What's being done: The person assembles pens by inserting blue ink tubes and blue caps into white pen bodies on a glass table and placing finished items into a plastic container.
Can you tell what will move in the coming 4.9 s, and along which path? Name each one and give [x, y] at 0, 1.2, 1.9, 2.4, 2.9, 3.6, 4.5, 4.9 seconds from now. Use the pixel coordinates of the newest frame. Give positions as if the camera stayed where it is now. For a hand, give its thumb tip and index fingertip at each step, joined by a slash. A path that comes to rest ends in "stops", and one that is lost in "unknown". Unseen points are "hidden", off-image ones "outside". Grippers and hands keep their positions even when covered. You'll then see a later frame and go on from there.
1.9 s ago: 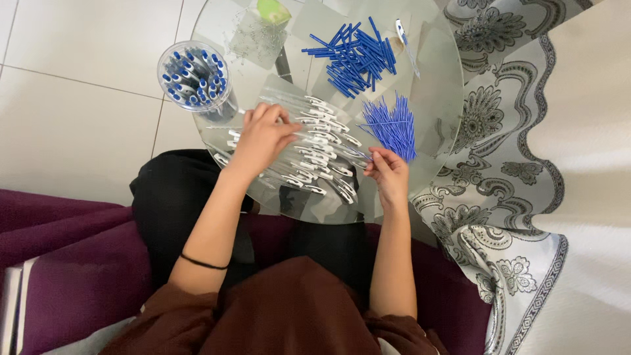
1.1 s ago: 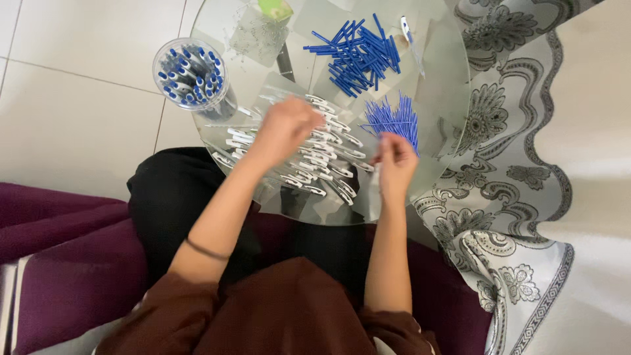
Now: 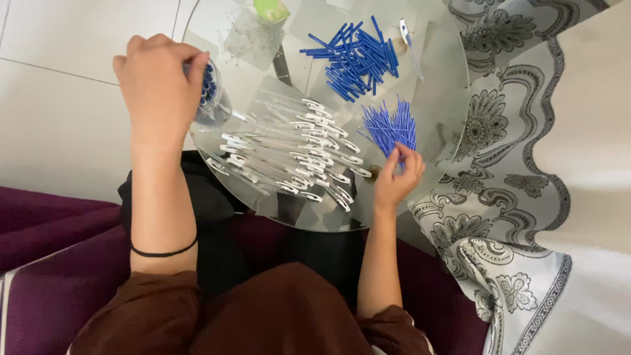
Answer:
white and clear pen body: hidden [142, 75] [291, 109] [334, 147] [350, 150] [327, 141] [312, 124] [317, 127]
white and clear pen body: hidden [129, 65] [285, 92] [326, 128] [329, 154] [312, 132] [298, 123] [307, 126]
dark blue pen cap tube: hidden [139, 76] [301, 105] [345, 148] [370, 144] [400, 139] [375, 77] hidden
dark blue pen cap tube: hidden [122, 63] [294, 90] [331, 125] [334, 154] [315, 129] [303, 122] [310, 126]
thin blue ink tube: hidden hidden hidden hidden hidden [358, 140] [334, 120] [338, 125]
left hand: [202, 55]/[200, 63] [112, 63]/[124, 46] [284, 101]/[291, 91] [342, 155]/[332, 130] [341, 160]/[345, 143] [329, 154]/[315, 135] [309, 138]/[314, 125] [316, 134]/[320, 122]
right hand: [397, 150]/[395, 143] [275, 75]/[281, 76] [295, 116]/[294, 120] [358, 134]/[348, 156] [371, 136]/[363, 163] [416, 135]/[404, 136] [376, 77]/[378, 72] [356, 114]/[342, 118]

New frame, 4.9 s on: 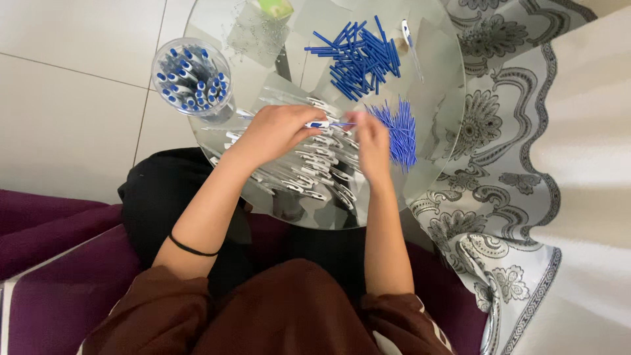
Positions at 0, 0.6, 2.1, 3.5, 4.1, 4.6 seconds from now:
white and clear pen body: [312, 124] [320, 136] [337, 161] [339, 133] [342, 145] [327, 140]
dark blue pen cap tube: [314, 124] hidden [338, 168] [349, 135] hidden hidden
thin blue ink tube: [342, 123] [376, 151] hidden hidden hidden hidden
left hand: [320, 132]/[325, 120] [335, 147]/[332, 135] [339, 146]/[337, 150] [338, 136]/[336, 131] [341, 149]/[344, 148] [321, 146]/[320, 139]
right hand: [360, 113]/[345, 117] [388, 145]/[380, 156] [351, 143]/[341, 141] [354, 135]/[348, 157] [365, 141]/[359, 157] [405, 137]/[398, 135]

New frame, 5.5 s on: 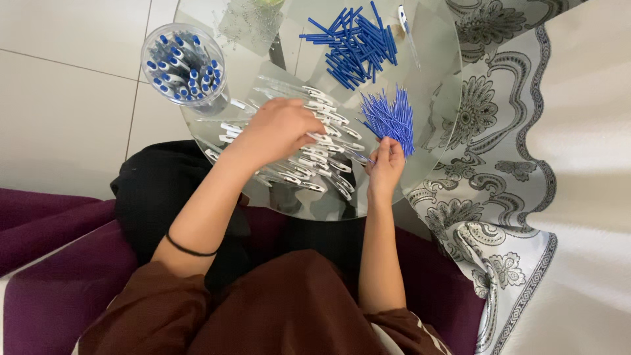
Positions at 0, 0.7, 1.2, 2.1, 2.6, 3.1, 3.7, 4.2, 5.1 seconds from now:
white and clear pen body: hidden hidden hidden hidden hidden hidden [255, 88] [300, 125] [319, 113]
dark blue pen cap tube: hidden [360, 109] [360, 65] hidden hidden hidden hidden hidden hidden
dark blue pen cap tube: hidden hidden hidden hidden hidden hidden [267, 86] [310, 121] [336, 113]
thin blue ink tube: [357, 155] [348, 138] [338, 109] [394, 128] hidden hidden hidden hidden hidden
left hand: [313, 142]/[314, 139] [342, 148]/[342, 139] [315, 109]/[315, 108] [289, 50]/[294, 50] [282, 81]/[283, 75] [197, 51]/[199, 57] [252, 99]/[288, 82] [292, 125]/[306, 117] [308, 125]/[310, 113]
right hand: [390, 138]/[381, 140] [376, 115]/[370, 117] [367, 66]/[365, 67] [393, 125]/[392, 124] [386, 134]/[396, 127] [385, 139]/[389, 131] [363, 139]/[362, 129] [253, 64]/[263, 56] [347, 107]/[344, 135]

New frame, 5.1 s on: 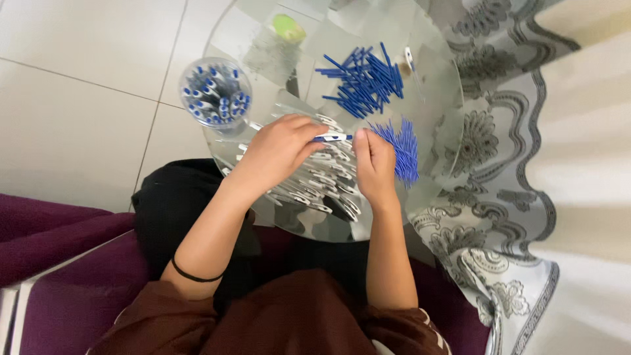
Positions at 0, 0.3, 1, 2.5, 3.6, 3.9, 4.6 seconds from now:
white and clear pen body: [333, 137] [349, 151] [341, 147] [331, 151] hidden hidden hidden
dark blue pen cap tube: [349, 137] [364, 152] [375, 150] [380, 158] [384, 93] hidden hidden
thin blue ink tube: hidden hidden hidden [362, 170] [345, 118] [349, 138] [398, 149]
left hand: [323, 147]/[325, 137] [341, 159]/[341, 148] [334, 154]/[338, 145] [334, 174]/[336, 147] [322, 116]/[323, 115] [331, 124]/[333, 121] [321, 96]/[321, 92]
right hand: [359, 133]/[355, 157] [371, 147]/[368, 169] [398, 151]/[384, 153] [391, 156]/[380, 157] [388, 96]/[387, 94] [367, 142]/[362, 146] [398, 156]/[404, 152]

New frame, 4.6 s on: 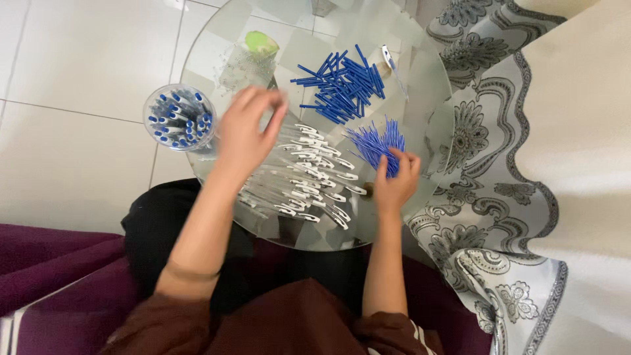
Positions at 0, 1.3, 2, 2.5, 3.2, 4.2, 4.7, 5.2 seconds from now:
white and clear pen body: hidden hidden [336, 176] [331, 177] [330, 174] [305, 136] [307, 142] [311, 152]
dark blue pen cap tube: hidden hidden hidden [348, 179] [351, 177] [356, 88] hidden hidden
thin blue ink tube: hidden hidden hidden hidden hidden [332, 134] [330, 143] [357, 159]
left hand: [286, 106]/[285, 103] [190, 95]/[191, 94] [338, 188]/[333, 169] [327, 192]/[342, 151] [320, 182]/[329, 171] [300, 145]/[299, 136] [301, 150]/[300, 142] [307, 159]/[304, 154]
right hand: [383, 156]/[388, 152] [340, 164]/[338, 158] [355, 172]/[350, 194] [357, 175]/[353, 192] [351, 180]/[349, 178] [372, 84]/[363, 87] [352, 117]/[334, 129] [370, 159]/[364, 164]

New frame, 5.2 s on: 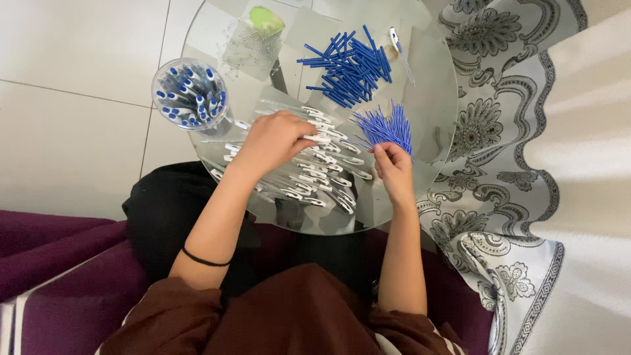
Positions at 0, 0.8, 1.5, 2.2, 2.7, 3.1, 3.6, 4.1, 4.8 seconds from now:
white and clear pen body: hidden hidden hidden hidden [179, 80] [358, 162] [350, 162] [347, 160] [312, 133]
dark blue pen cap tube: hidden hidden hidden hidden [178, 70] [370, 166] [368, 162] [367, 158] [365, 85]
thin blue ink tube: [363, 146] [347, 147] [395, 139] hidden hidden hidden hidden hidden hidden
left hand: [313, 145]/[310, 139] [330, 142]/[329, 141] [294, 60]/[288, 47] [210, 79]/[207, 75] [181, 76]/[193, 61] [345, 167]/[353, 156] [344, 173]/[358, 145] [342, 162]/[348, 158] [309, 140]/[307, 132]
right hand: [376, 146]/[369, 151] [364, 147]/[360, 149] [398, 141]/[401, 139] [387, 147]/[404, 138] [409, 157]/[419, 155] [388, 168]/[372, 179] [371, 162]/[361, 173] [379, 157]/[371, 156] [365, 82]/[365, 78]

